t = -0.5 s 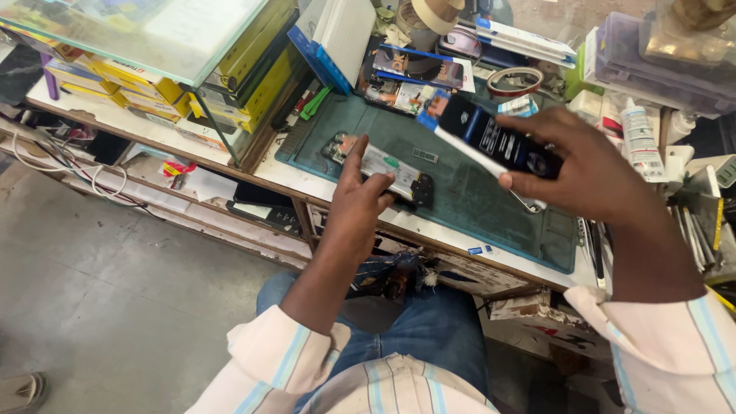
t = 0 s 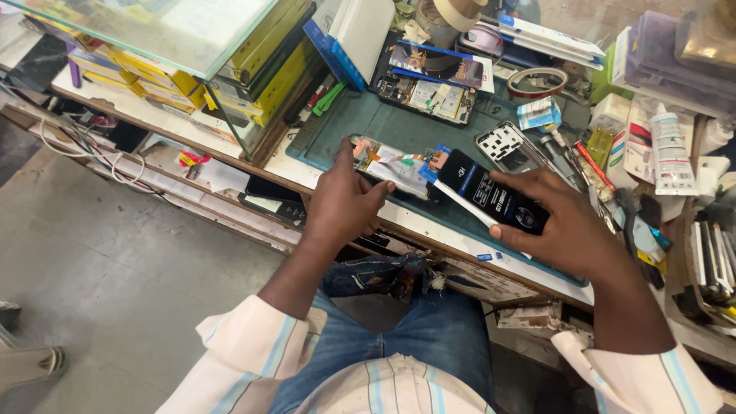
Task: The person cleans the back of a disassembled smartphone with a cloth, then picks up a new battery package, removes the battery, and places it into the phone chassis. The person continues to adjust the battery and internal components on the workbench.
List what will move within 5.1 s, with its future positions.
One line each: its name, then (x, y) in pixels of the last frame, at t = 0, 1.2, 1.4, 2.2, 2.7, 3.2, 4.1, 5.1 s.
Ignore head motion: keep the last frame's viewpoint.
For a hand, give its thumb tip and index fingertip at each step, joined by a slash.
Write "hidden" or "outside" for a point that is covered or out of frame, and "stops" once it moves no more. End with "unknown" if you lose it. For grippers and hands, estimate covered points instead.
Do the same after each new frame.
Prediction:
opened smartphone chassis with white battery: (397, 168) (386, 163) (383, 163) (375, 171) (380, 179) (381, 180) (376, 179) (372, 176)
black and blue flat package: (485, 194) (479, 211) (483, 215) (464, 214) stops
left hand: (388, 190)/(340, 140) (343, 144)/(341, 124) (344, 147)/(343, 128) (341, 149)/(340, 138) (345, 155)/(342, 140) (345, 155)/(340, 141) (344, 155)/(342, 143) (343, 158)/(341, 155)
right hand: (494, 236)/(494, 177) (490, 251)/(495, 189) (494, 254)/(499, 192) (368, 174)/(361, 152) (370, 180)/(372, 171) (372, 179)/(381, 172) (371, 174)/(358, 164) (369, 167)/(360, 160)

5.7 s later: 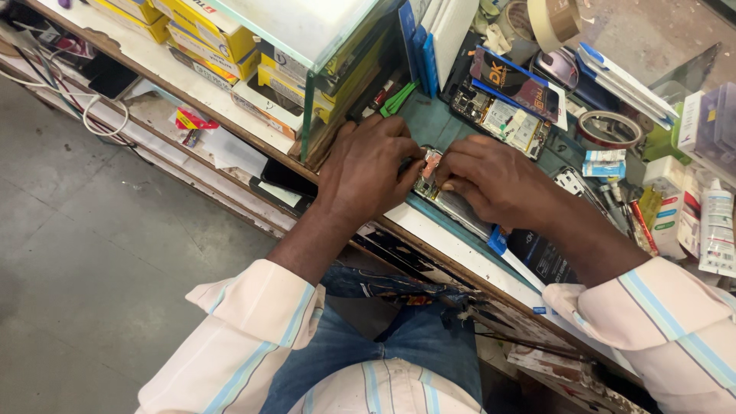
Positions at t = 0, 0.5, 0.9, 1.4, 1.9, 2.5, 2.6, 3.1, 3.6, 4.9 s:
opened smartphone chassis with white battery: (450, 198) (450, 199) (448, 196) (449, 196) (450, 195) (460, 190) (463, 188) (470, 183) (468, 174) (459, 172)
left hand: (416, 168)/(413, 161) (418, 166)/(415, 158) (417, 165)/(415, 160) (417, 166)/(415, 162) (422, 162)/(418, 158) (425, 161)/(422, 154) (431, 170)/(429, 161) (442, 163)/(435, 160) (447, 189)/(431, 168) (438, 158)/(437, 152)
right hand: (446, 188)/(443, 180) (447, 188)/(438, 174) (444, 187)/(440, 177) (448, 185)/(448, 175) (451, 187)/(452, 179) (453, 201)/(455, 167) (452, 203)/(455, 167) (448, 212)/(466, 155) (453, 198)/(461, 147) (443, 199)/(461, 144)

